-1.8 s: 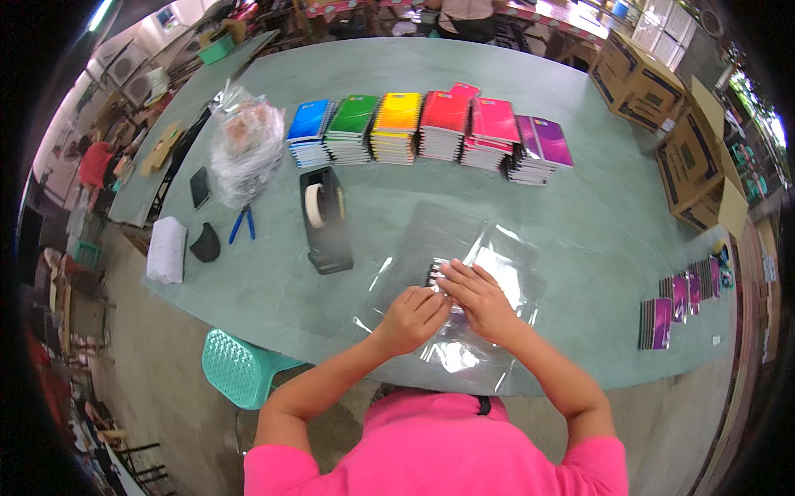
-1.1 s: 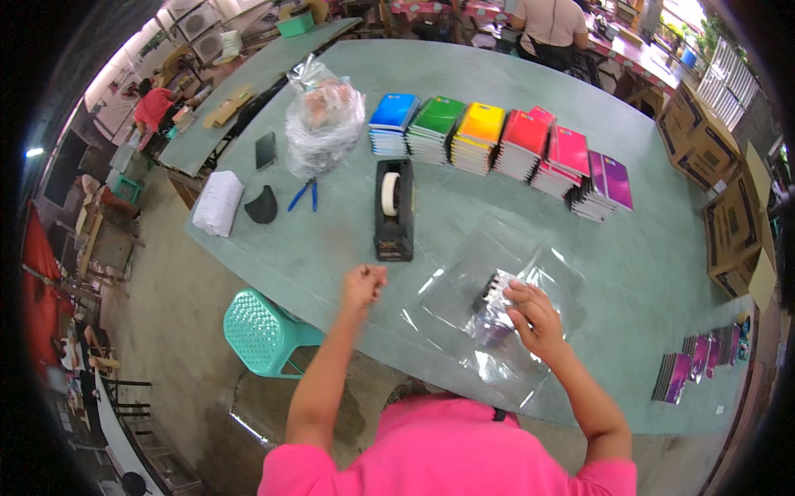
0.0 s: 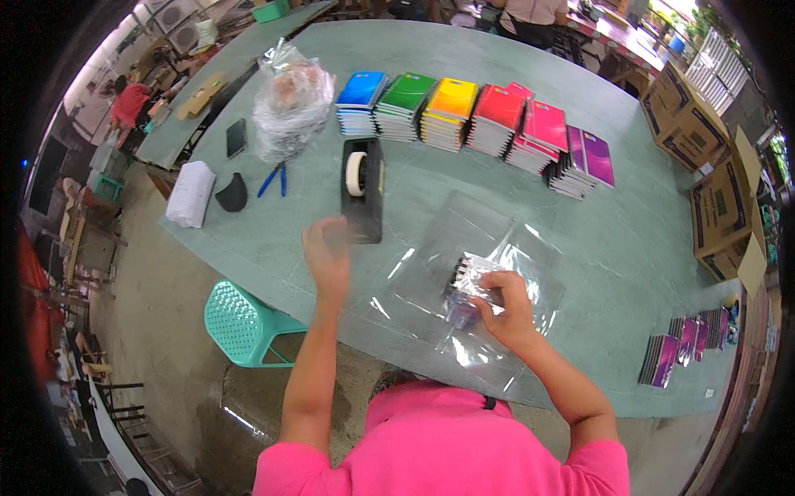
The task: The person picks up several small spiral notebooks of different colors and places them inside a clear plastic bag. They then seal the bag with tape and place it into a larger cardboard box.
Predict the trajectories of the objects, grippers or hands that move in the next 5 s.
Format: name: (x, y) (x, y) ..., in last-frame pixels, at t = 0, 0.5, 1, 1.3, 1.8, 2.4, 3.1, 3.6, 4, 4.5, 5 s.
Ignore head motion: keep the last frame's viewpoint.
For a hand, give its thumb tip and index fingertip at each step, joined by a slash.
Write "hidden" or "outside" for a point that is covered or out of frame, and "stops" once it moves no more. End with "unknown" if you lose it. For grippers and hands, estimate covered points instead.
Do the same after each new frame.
plastic-wrapped notebook bundle with purple cover: (473, 286) (479, 284) (482, 286) (483, 295) (584, 364) (706, 335) stops
stack of mixed-color spiral notebooks: hidden hidden hidden hidden hidden hidden hidden hidden hidden (357, 79) (458, 177)
left hand: (343, 223)/(337, 228) (346, 239)/(347, 250) (490, 283)/(462, 270) (428, 294)/(445, 260) (533, 390)/(562, 384) (561, 405)/(577, 396) (552, 391)/(564, 384) (471, 139)/(471, 134) (360, 103)/(343, 102) (360, 85)/(352, 82) (419, 125)/(417, 116)
right hand: (471, 302)/(484, 283) (487, 282)/(492, 259) (465, 300)/(487, 256) (471, 295)/(487, 272) (585, 360)/(573, 348) (670, 348)/(702, 332) (682, 353)/(706, 344) (690, 379)/(703, 373) (619, 266)/(624, 249) (433, 180)/(440, 160) (461, 174)/(465, 173)

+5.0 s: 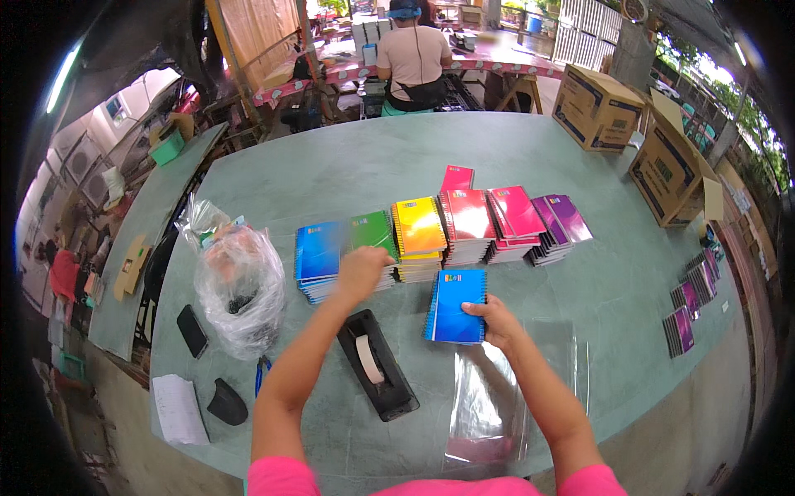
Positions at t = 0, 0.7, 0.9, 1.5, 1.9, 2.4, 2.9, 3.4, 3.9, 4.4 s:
stack of mixed-color spiral notebooks: (456, 306) (469, 338) (467, 334) (485, 342) (488, 354) (523, 335) (530, 328) (553, 333) (566, 336) (565, 338)
left hand: (389, 265)/(380, 254) (427, 296)/(449, 281) (371, 272)/(372, 258) (423, 254)/(425, 241) (478, 312)/(494, 313) (513, 345)/(513, 334) (519, 340)/(522, 330) (547, 301)/(547, 297) (514, 245)/(515, 238) (555, 240)/(557, 223)
right hand: (461, 305)/(457, 297) (475, 331)/(462, 327) (470, 328)/(465, 321) (494, 335)/(479, 327) (501, 340)/(484, 330) (539, 320)/(512, 319) (550, 318)/(524, 313) (582, 309)/(552, 313) (583, 317)/(561, 317) (592, 326)/(564, 322)

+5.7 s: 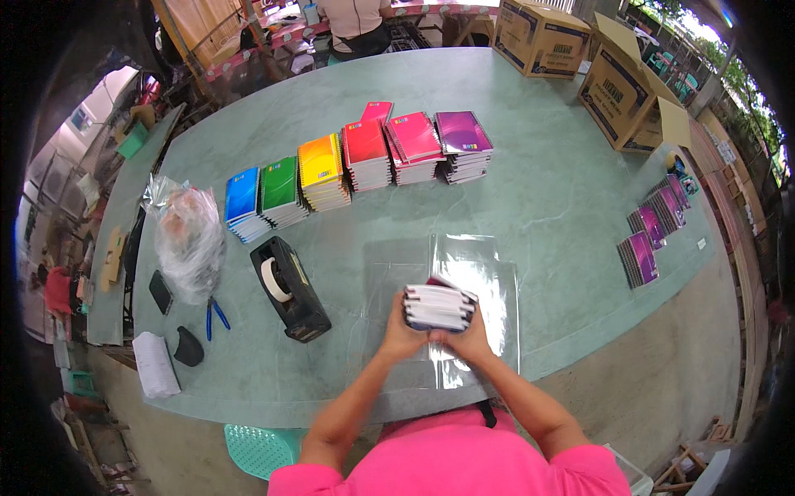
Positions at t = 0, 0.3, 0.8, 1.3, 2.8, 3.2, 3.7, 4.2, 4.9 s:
stack of mixed-color spiral notebooks: (439, 308) (437, 315) (447, 314) (457, 315) (453, 322) stops
clear plastic wrapping sheet: (453, 322) (453, 322) (453, 322) (453, 322) (466, 331) (464, 328) (466, 327) (470, 328) (464, 326)
left hand: (441, 335)/(415, 293) (439, 338)/(412, 289) (445, 341)/(424, 298) (453, 353)/(436, 308) (506, 388)/(497, 382) (502, 378)/(494, 375) (499, 378)/(492, 375) (489, 384)/(477, 386) (480, 381)/(476, 373)
right hand: (427, 337)/(456, 292) (431, 357)/(442, 295) (433, 342)/(459, 298) (452, 343)/(466, 308) (491, 300)/(493, 321) (547, 339)/(540, 366) (525, 354)/(529, 359) (533, 350)/(540, 351) (532, 343)/(532, 348)

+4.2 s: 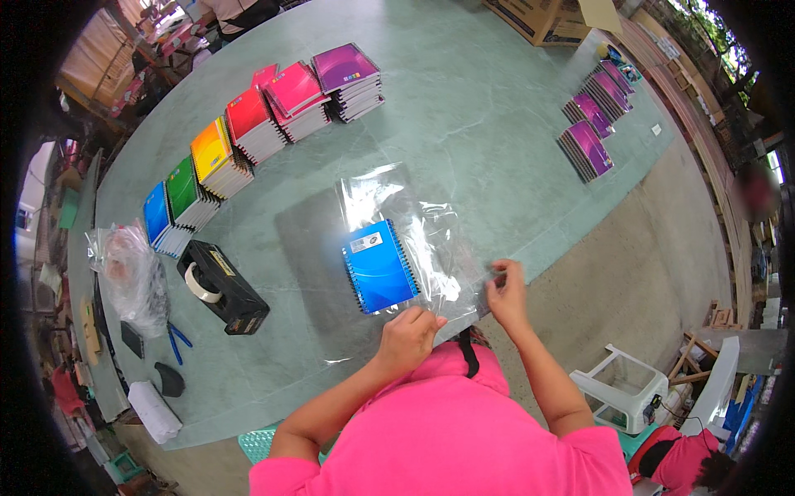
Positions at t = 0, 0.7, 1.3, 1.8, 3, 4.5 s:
clear plastic wrapping sheet: (410, 267) (398, 266) (384, 266) stops
left hand: (442, 324)/(430, 328) (431, 322)/(424, 315) (336, 209)/(335, 198) (331, 237)/(331, 224) (375, 212)/(382, 200) (381, 290)/(372, 283)
right hand: (485, 272)/(494, 271) (481, 265)/(484, 270) (375, 301)/(383, 287) (383, 297)/(366, 255) (382, 298)/(364, 257) (341, 247)/(311, 234)

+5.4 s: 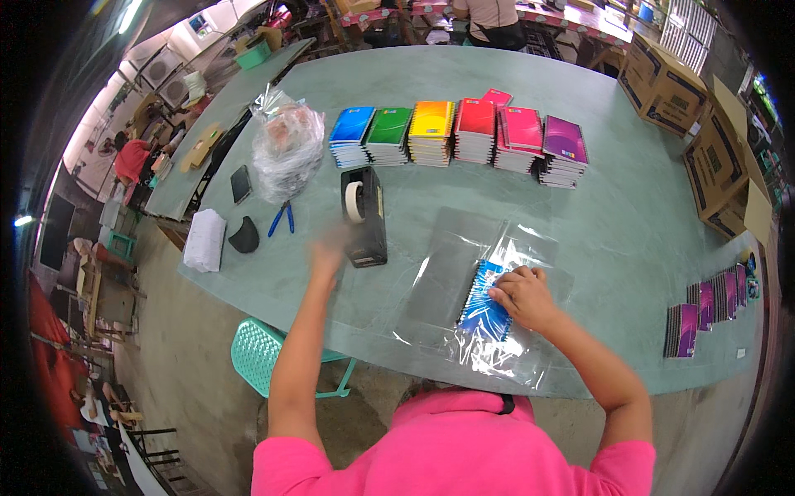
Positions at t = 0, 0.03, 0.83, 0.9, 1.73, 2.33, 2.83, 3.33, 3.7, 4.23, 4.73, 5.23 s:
stack of mixed-color spiral notebooks: (488, 301) (487, 301) (485, 307) (486, 307) (516, 306) (516, 282) (518, 299) (514, 307) (518, 302) (519, 302) (511, 302) (511, 304)
clear plastic wrapping sheet: (488, 306) (487, 306) (485, 311) (486, 310) (513, 308) (514, 286) (514, 306) (511, 312) (515, 306) (518, 304) (510, 305) (511, 304)
left hand: (352, 232)/(350, 240) (350, 233)/(351, 243) (499, 294)/(484, 281) (490, 290)/(471, 275) (502, 323)/(520, 277) (500, 284)/(516, 238) (489, 309)/(498, 263) (479, 311)/(494, 292) (490, 316)/(504, 302) (500, 305)/(510, 293) (472, 291)/(472, 281) (350, 231)/(352, 246)
right hand: (492, 301)/(495, 297) (488, 299)/(493, 296) (481, 313)/(499, 262) (482, 312)/(507, 261) (503, 311)/(537, 299) (493, 305)/(537, 283) (503, 330)/(553, 310) (520, 341)/(531, 322) (503, 341)/(516, 314) (521, 308)/(527, 297) (513, 336)/(509, 315) (521, 331)/(514, 317)

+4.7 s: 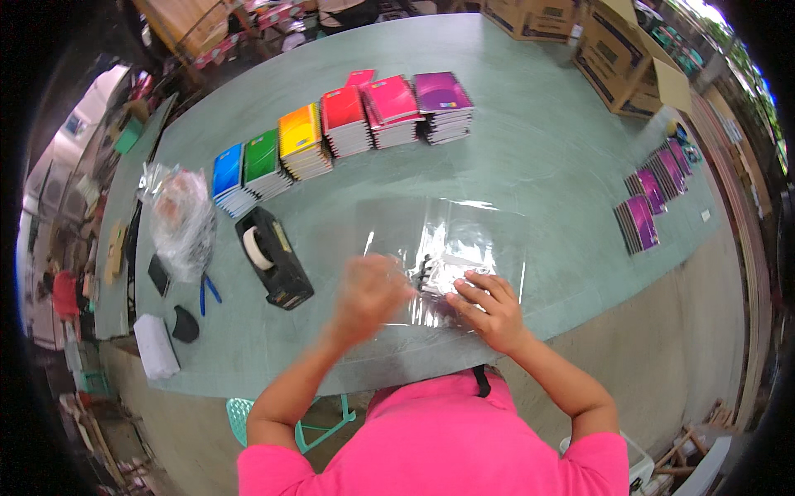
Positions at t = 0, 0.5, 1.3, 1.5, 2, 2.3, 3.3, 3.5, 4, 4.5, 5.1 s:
stack of mixed-color spiral notebooks: (447, 281) (448, 283) (446, 283) (447, 284) (449, 281) (453, 274) (458, 275) (463, 275) stops
clear plastic wrapping sheet: (447, 285) (448, 283) (446, 283) (447, 284) (449, 281) (448, 274) (458, 280) (465, 280) stops
left hand: (402, 290)/(397, 281) (263, 280)/(272, 293) (447, 296)/(438, 305) (439, 301)/(423, 311) (482, 351)/(478, 349) (437, 304)/(428, 274) (449, 360)/(470, 341) (458, 279)/(468, 247) (437, 254)/(448, 226) (442, 288)/(439, 282) (438, 267)/(444, 238)
right hand: (465, 313)/(451, 296) (471, 304)/(457, 296) (460, 319)/(465, 305) (452, 315)/(462, 282) (435, 300)/(417, 250) (478, 298)/(476, 239) (483, 302)/(479, 283) (481, 305)/(478, 285) (486, 307)/(487, 287) (484, 308)/(468, 284) (484, 306)/(468, 292)

